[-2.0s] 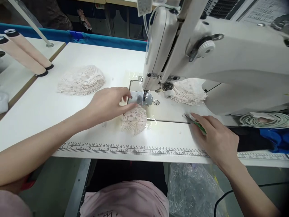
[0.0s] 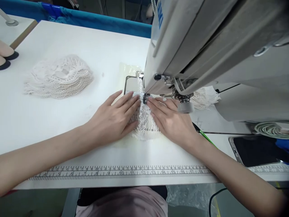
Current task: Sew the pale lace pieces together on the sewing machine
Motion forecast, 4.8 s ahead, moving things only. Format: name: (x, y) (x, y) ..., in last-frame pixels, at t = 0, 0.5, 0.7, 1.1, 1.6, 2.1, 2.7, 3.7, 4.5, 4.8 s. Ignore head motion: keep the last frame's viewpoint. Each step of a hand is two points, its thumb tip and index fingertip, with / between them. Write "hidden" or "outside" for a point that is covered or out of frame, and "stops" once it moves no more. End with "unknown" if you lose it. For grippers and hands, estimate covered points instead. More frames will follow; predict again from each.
pale lace piece: (144, 119) (146, 119) (146, 118) (146, 118) (145, 116) (146, 115) stops
left hand: (138, 121)/(142, 101) (137, 124)/(147, 113) (137, 125)/(146, 112) (137, 124)/(146, 113) (138, 120)/(147, 110) (138, 120)/(146, 110) (138, 119)/(147, 110) (138, 119)/(147, 109) stops
right hand: (155, 113)/(146, 103) (157, 117)/(146, 112) (155, 116)/(148, 111) (153, 116)/(148, 108) (152, 114)/(148, 105) (154, 113)/(147, 103) (155, 112)/(147, 102) (156, 111)/(148, 102) (158, 110)/(148, 102) (159, 111)/(148, 107)

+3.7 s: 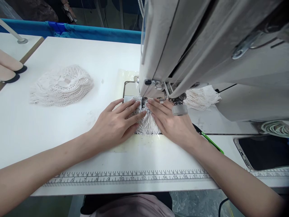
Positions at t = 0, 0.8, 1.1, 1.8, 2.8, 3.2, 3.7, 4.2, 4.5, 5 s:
pale lace piece: (146, 118) (147, 117) (146, 117) (148, 117) (145, 114) (144, 112) (144, 113) (144, 112) (143, 109) (147, 107)
left hand: (137, 122)/(146, 113) (138, 122)/(146, 111) (138, 122)/(147, 111) (138, 122)/(146, 111) (137, 128)/(141, 122) (140, 130)/(144, 118) (136, 127)/(144, 120) (136, 124)/(143, 118) (136, 122)/(143, 115) (139, 112)/(144, 109)
right hand: (155, 114)/(147, 105) (157, 113)/(147, 105) (158, 114)/(147, 110) (165, 113)/(153, 112) (143, 140)/(145, 117) (151, 122)/(144, 122) (149, 125)/(144, 123) (149, 123)/(142, 123) (149, 122)/(143, 120) (151, 110)/(148, 109)

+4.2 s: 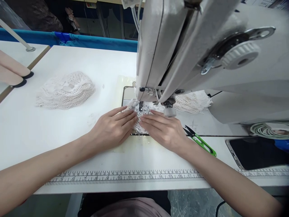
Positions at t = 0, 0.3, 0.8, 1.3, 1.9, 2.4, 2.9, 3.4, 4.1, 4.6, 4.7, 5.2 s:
pale lace piece: (141, 115) (141, 112) (144, 110) (146, 112) (141, 111) (140, 109) (140, 108) (137, 102) (133, 95) (132, 93) (131, 93) (126, 109)
left hand: (134, 126)/(141, 120) (134, 124)/(141, 118) (137, 115)/(141, 112) (138, 120)/(140, 118) (133, 127)/(140, 121) (134, 123)/(140, 115) (135, 128)/(141, 119) (136, 124)/(140, 114) (137, 120)/(141, 109) (134, 115)/(138, 105) (134, 115)/(137, 105) (128, 121)/(128, 117)
right hand: (146, 125)/(140, 125) (146, 124)/(140, 122) (147, 113)/(145, 112) (145, 122)/(142, 121) (147, 126)/(141, 124) (147, 122)/(141, 119) (144, 128)/(142, 121) (143, 123)/(142, 115) (145, 119)/(144, 111) (150, 114)/(150, 113) (153, 112)/(150, 111) (154, 114)/(151, 110)

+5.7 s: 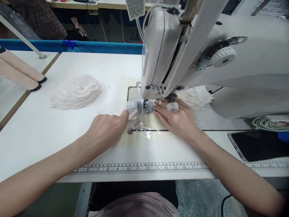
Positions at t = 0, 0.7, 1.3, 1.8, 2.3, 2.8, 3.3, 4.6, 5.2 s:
pale lace piece: (126, 112) (132, 129) (134, 129) (137, 129) (133, 132) (135, 133) (136, 136) (141, 118) (143, 118)
left hand: (127, 119)/(123, 121) (134, 104)/(130, 113) (141, 121)/(141, 121) (140, 126)/(134, 125) (134, 121)/(142, 123) (137, 122)/(143, 124) (137, 124)/(144, 125) (144, 129)/(148, 119) (144, 122)/(149, 112)
right hand: (158, 110)/(154, 109) (143, 133)/(140, 123) (151, 127)/(147, 116) (149, 125)/(150, 125) (148, 125)/(147, 118) (150, 126)/(147, 125) (152, 127)/(146, 128) (151, 112)/(148, 113) (156, 117)/(149, 112)

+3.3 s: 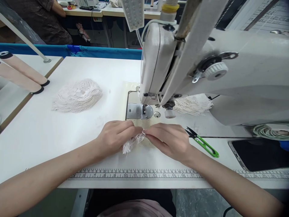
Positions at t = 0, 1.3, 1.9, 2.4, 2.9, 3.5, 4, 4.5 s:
pale lace piece: (133, 142) (139, 124) (142, 123) (143, 122) (142, 121) (138, 116) (141, 114) (143, 117)
left hand: (135, 130)/(142, 131) (142, 135)/(146, 124) (142, 127)/(148, 117) (143, 126)/(149, 117) (143, 125)/(149, 115) (138, 132)/(139, 129) (136, 110)/(141, 114) (142, 124)/(143, 123)
right hand: (150, 133)/(144, 134) (149, 117)/(146, 118) (155, 122)/(148, 117) (155, 122)/(148, 117) (155, 121)/(148, 115) (151, 125)/(144, 123) (149, 115)/(148, 115) (149, 122)/(147, 122)

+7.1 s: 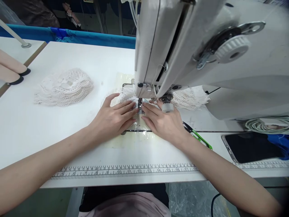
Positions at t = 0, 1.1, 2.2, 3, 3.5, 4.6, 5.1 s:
pale lace piece: (128, 99) (141, 120) (144, 114) (145, 110) (146, 108) (146, 105) (146, 104)
left hand: (134, 117)/(142, 111) (127, 113)/(139, 112) (131, 118)/(141, 116) (132, 118)/(141, 118) (130, 117)/(140, 116) (128, 112)/(139, 110) (127, 109)/(137, 106)
right hand: (143, 116)/(142, 109) (145, 121)/(140, 119) (148, 117)/(142, 110) (151, 119)/(142, 119) (150, 119)/(142, 119) (150, 117)/(140, 115) (151, 115)/(141, 111)

